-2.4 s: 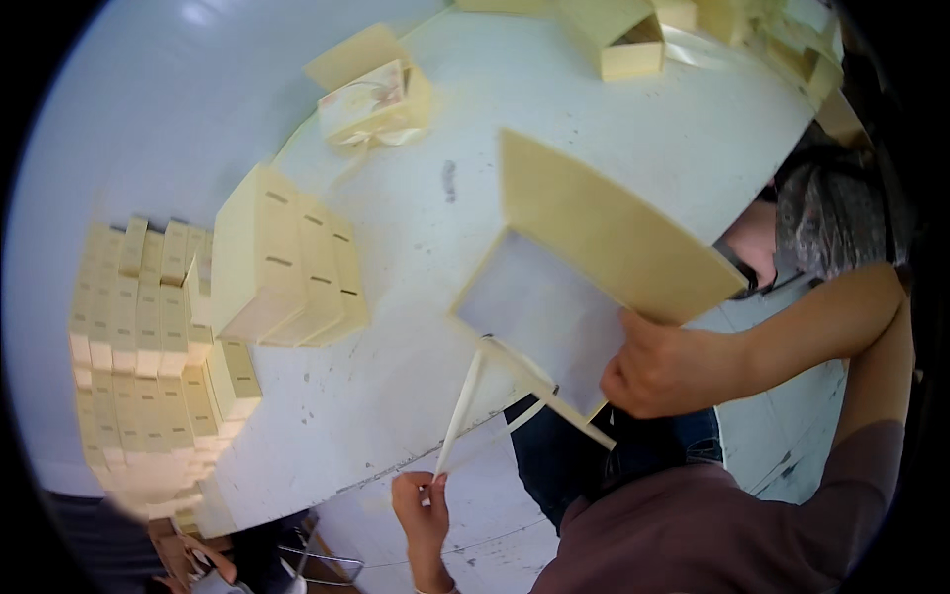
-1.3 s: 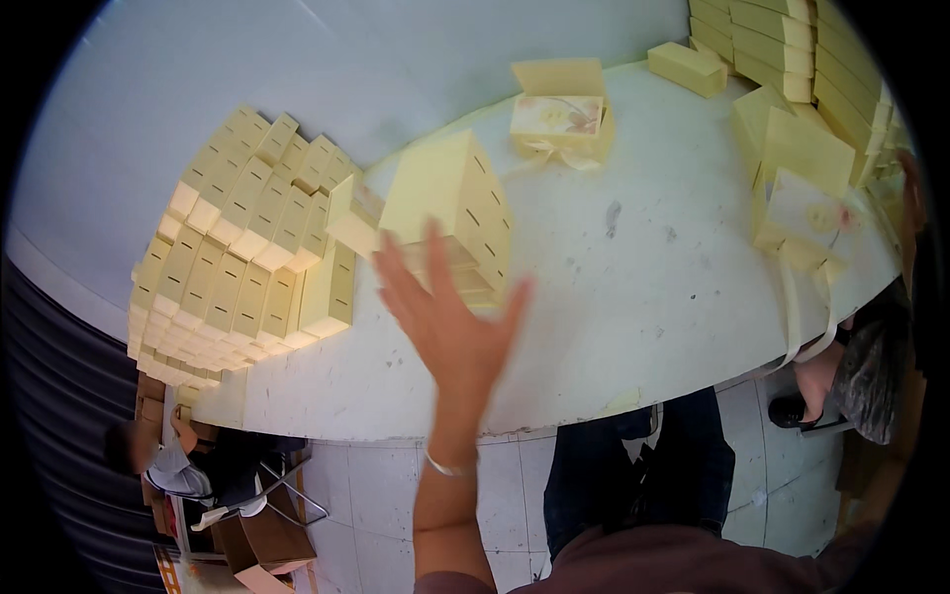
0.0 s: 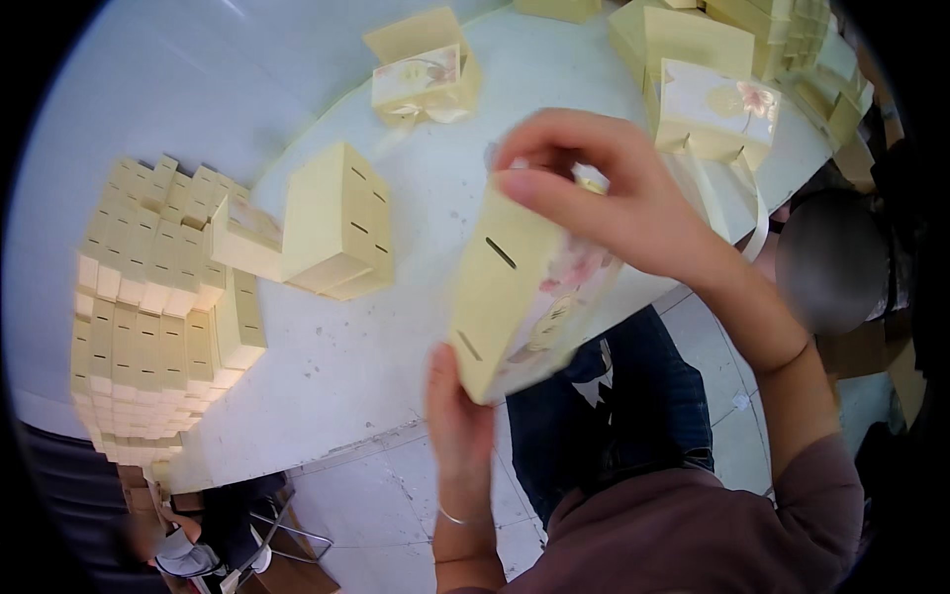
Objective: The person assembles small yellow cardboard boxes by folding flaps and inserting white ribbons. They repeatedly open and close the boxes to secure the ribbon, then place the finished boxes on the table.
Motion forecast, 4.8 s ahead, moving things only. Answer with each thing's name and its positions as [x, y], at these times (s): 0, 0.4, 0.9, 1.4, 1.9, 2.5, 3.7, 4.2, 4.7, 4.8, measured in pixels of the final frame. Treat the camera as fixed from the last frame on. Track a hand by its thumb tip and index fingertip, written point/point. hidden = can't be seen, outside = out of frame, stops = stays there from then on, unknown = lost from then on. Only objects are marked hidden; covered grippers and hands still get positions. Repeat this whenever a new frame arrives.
yellow floral gift box: [527, 282] [567, 295] [569, 272] [545, 299] [558, 291] [559, 266] [579, 317] [576, 312] [598, 311] [596, 326]
white satin ribbon: hidden hidden hidden hidden hidden [561, 282] [564, 315] [526, 320] [539, 353] [573, 341]
left hand: [445, 353]/[468, 329] [570, 435]/[544, 414] [592, 382]/[496, 314] [554, 378]/[460, 296] [579, 406]/[487, 307] [536, 367]/[478, 312] [513, 336]/[501, 301] [526, 344]/[504, 327] [463, 385]/[464, 379] [508, 374]/[507, 368]
right hand: [500, 192]/[525, 193] [490, 235]/[497, 219] [648, 248]/[594, 225] [597, 251]/[570, 227] [539, 218]/[572, 173] [630, 91]/[624, 151] [551, 298]/[556, 302] [589, 287]/[559, 298] [647, 248]/[647, 236] [619, 276]/[618, 261]

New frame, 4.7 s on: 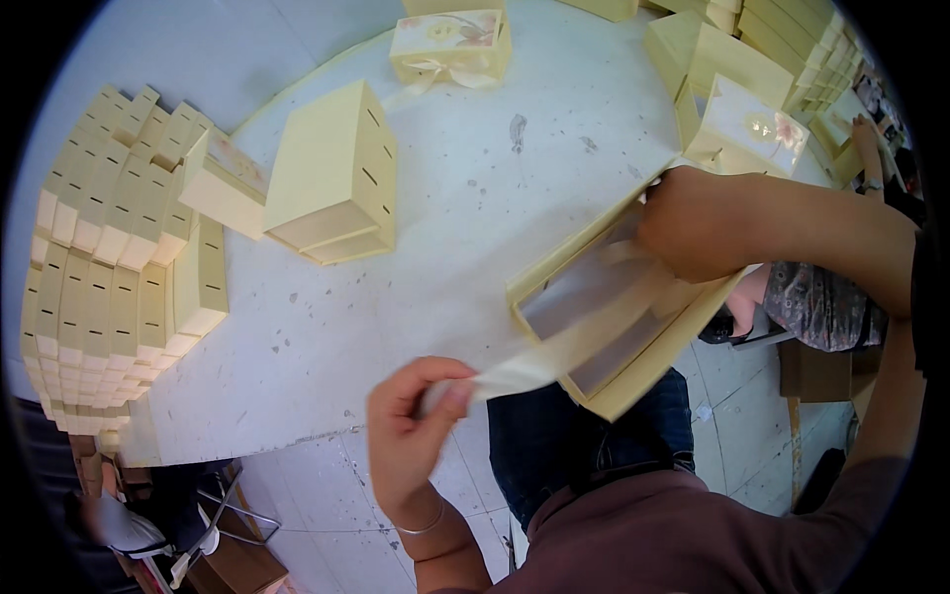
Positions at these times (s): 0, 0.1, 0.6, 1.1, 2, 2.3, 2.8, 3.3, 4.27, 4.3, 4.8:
yellow floral gift box: [616, 309] [621, 324] [619, 311] [619, 311] [660, 312] [669, 335] [668, 367] [664, 359] [664, 356] [664, 356] [672, 363]
white satin ribbon: [564, 349] [606, 338] [575, 326] [578, 341] hidden hidden hidden [614, 335] [604, 338] [603, 338] [573, 335]
left hand: [478, 382]/[478, 375] [532, 371]/[532, 364] [546, 346]/[527, 300] [545, 332]/[525, 303] [579, 270]/[578, 247] [582, 356]/[574, 350] [589, 357]/[582, 352] [573, 326]/[563, 321] [576, 324]/[567, 317] [576, 324]/[567, 317] [568, 317]/[578, 306]
right hand: [675, 250]/[672, 238] [652, 275]/[647, 259] [622, 309]/[594, 298] [599, 337]/[579, 315] [625, 305]/[632, 295] [627, 337]/[605, 321] [617, 357]/[610, 349] [622, 353]/[635, 367] [621, 357]/[640, 353] [616, 353]/[633, 349] [619, 356]/[603, 349]

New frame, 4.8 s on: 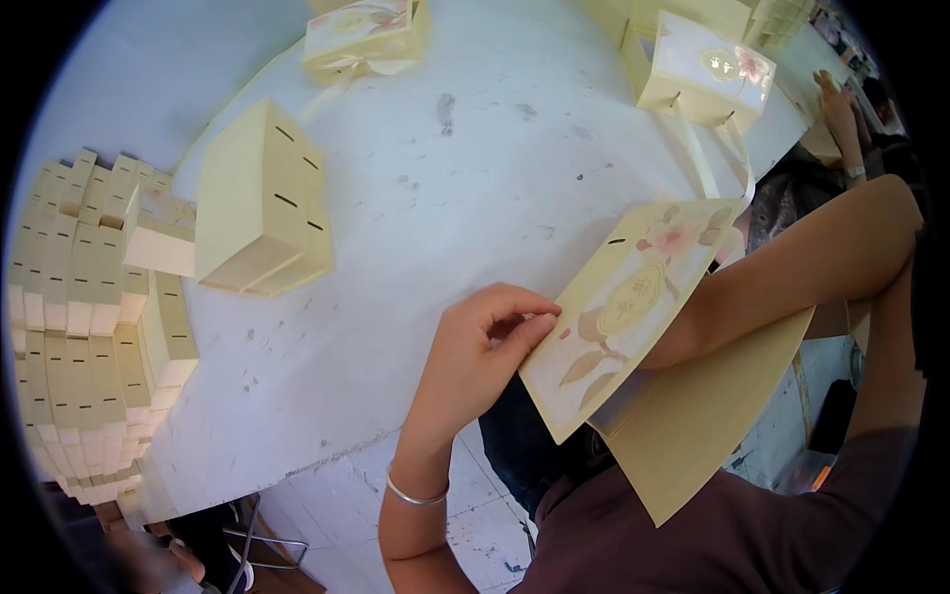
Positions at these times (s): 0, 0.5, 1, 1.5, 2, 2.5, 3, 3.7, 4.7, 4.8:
yellow floral gift box: [653, 345] [647, 343] [601, 283] [567, 235] [653, 253] [663, 241] [652, 235] [645, 251] [631, 246] [639, 246]
white satin ribbon: [534, 331] [475, 342] [565, 258] [583, 289] [695, 323] [671, 254] [644, 155] [598, 245] [598, 263] [604, 263]
left hand: [528, 310]/[539, 295] [450, 386]/[385, 284] [526, 344]/[482, 257] [535, 303]/[484, 235] [589, 348]/[639, 340] [645, 346]/[693, 339] [645, 341]/[694, 344] [527, 341]/[552, 304] [516, 352]/[524, 286] [514, 346]/[478, 254]
right hand: [592, 343]/[574, 337] [617, 323]/[608, 311] [653, 180]/[651, 169] [647, 279]/[640, 256] [666, 236]/[704, 238] [624, 148]/[654, 136] [557, 24]/[546, 42] [645, 257]/[638, 248] [561, 202]/[565, 219] [565, 192]/[563, 205]

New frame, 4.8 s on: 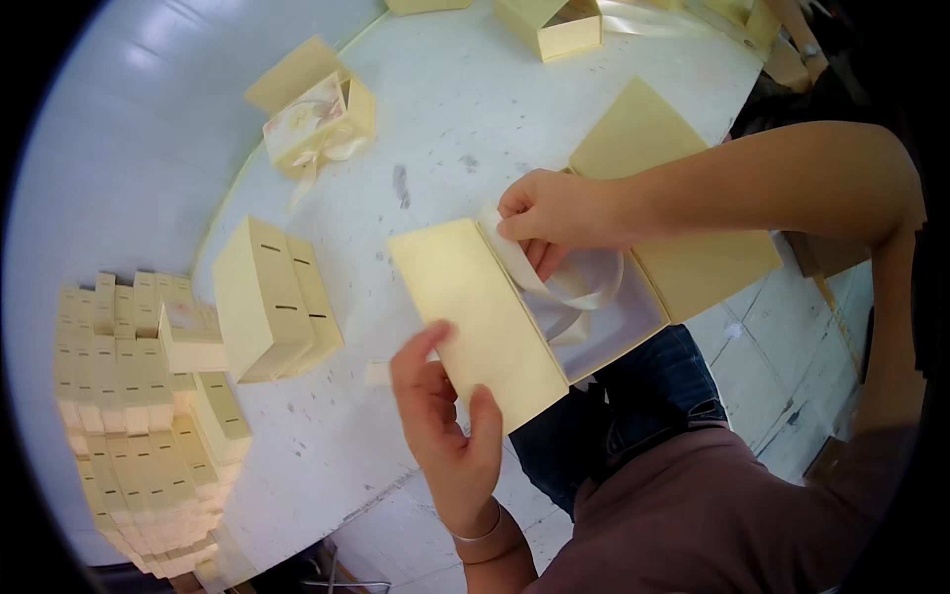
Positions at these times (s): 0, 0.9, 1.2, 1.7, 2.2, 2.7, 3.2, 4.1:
yellow floral gift box: [567, 282] [557, 282] [557, 272] [571, 267] [566, 274] [574, 268] [631, 125] [612, 53]
white satin ribbon: [561, 293] [555, 306] [554, 303] [536, 299] [449, 323] [475, 315] [524, 241] [505, 175]
left hand: [479, 393]/[427, 330] [453, 398]/[375, 324] [451, 357]/[395, 296] [447, 276]/[445, 269] [451, 403]/[374, 346] [470, 317]/[461, 290] [486, 285]/[482, 279] [308, 328]/[242, 313]
right hand: [509, 239]/[511, 250] [513, 255]/[506, 260] [499, 259]/[490, 266] [508, 259]/[500, 255] [526, 251]/[505, 246] [587, 310]/[562, 292] [627, 142]/[591, 99] [576, 64]/[548, 47]

